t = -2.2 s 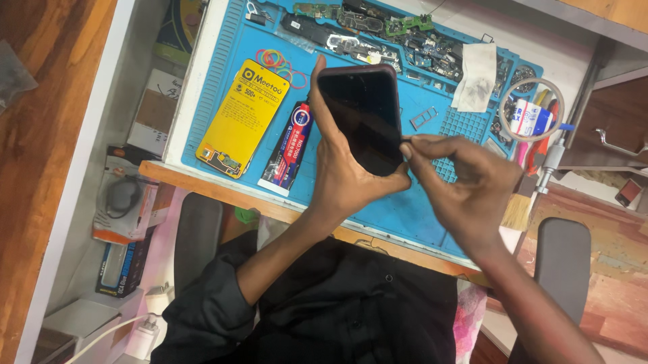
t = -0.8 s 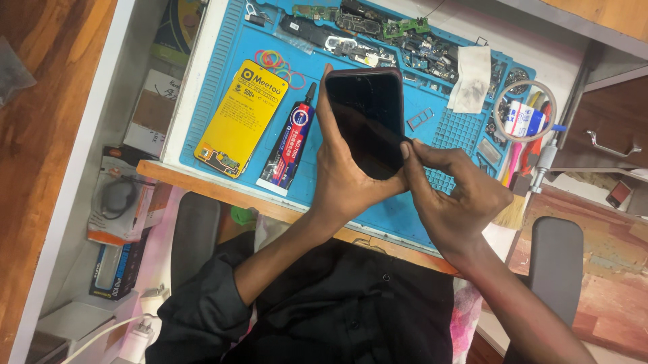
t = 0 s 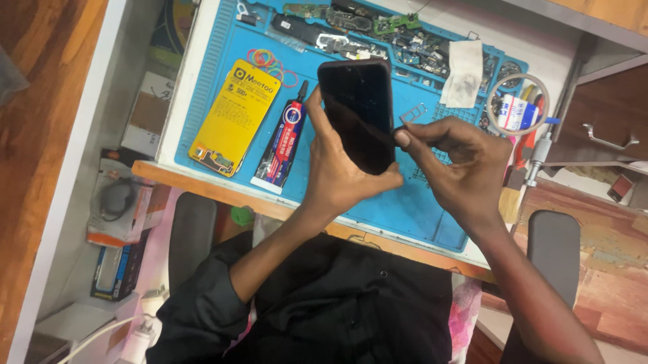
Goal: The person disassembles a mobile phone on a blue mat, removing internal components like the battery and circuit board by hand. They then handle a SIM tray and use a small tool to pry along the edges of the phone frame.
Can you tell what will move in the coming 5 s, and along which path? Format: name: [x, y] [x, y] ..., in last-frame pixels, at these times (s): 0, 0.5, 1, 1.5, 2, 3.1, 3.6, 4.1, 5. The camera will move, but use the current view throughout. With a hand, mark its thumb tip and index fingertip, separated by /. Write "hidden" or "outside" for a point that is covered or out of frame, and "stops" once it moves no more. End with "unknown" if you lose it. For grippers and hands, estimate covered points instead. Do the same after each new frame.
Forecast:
black smartphone with maroon back cover: [360, 113] [365, 123] [381, 132] [384, 134] [387, 138] [384, 136] [396, 143] [404, 146] [406, 145]
small black pry tool: [398, 129] [398, 144] [426, 128] [424, 128] [432, 132] [437, 134] [443, 115] [448, 125] [459, 121]
left hand: [396, 164]/[329, 83] [401, 182]/[321, 71] [409, 189]/[334, 75] [410, 188]/[350, 82] [406, 174]/[344, 93] [407, 193]/[361, 79] [409, 209]/[375, 85] [408, 201]/[381, 93] [402, 201]/[414, 108]
right hand: [404, 135]/[409, 130] [405, 152]/[414, 140] [438, 139]/[445, 118] [433, 140]/[444, 125] [426, 140]/[441, 143] [446, 138]/[455, 134] [453, 120]/[456, 115] [447, 135]/[460, 132] [468, 128]/[475, 118]

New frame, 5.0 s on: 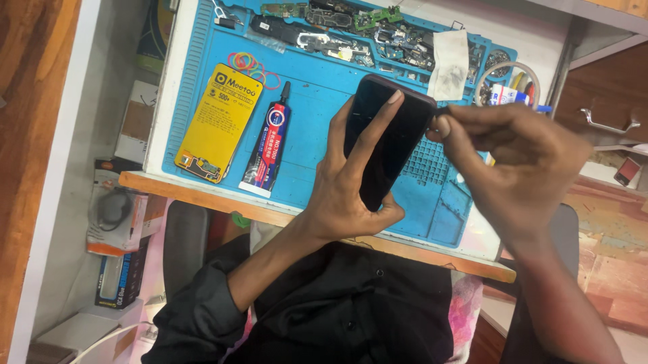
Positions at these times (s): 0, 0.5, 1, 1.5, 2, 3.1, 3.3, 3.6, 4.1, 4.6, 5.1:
black smartphone with maroon back cover: [388, 140] [388, 137] [389, 138] [398, 142] [395, 146] [388, 140] [391, 141] [392, 140] [394, 141] [368, 148] [397, 172]
small black pry tool: [439, 113] [443, 112] [446, 119] [453, 134] [448, 131] [443, 126] [444, 125] [446, 124] [447, 121] [418, 164] hidden
left hand: [389, 197]/[391, 101] [392, 195]/[394, 105] [389, 190]/[388, 114] [377, 191]/[365, 99] [384, 199]/[364, 95] [402, 184]/[354, 93] [402, 185]/[357, 92] [389, 177]/[360, 101] [395, 185]/[365, 97] [379, 188]/[333, 80] [395, 215]/[372, 99]
right hand: [449, 119]/[456, 109] [457, 113]/[460, 100] [464, 119]/[468, 111] [463, 142]/[474, 131] [462, 121]/[463, 114] [455, 130]/[462, 120] [448, 132]/[460, 126] [450, 136]/[452, 127] [454, 116]/[455, 110] [428, 168]/[423, 156] [409, 173]/[428, 105]

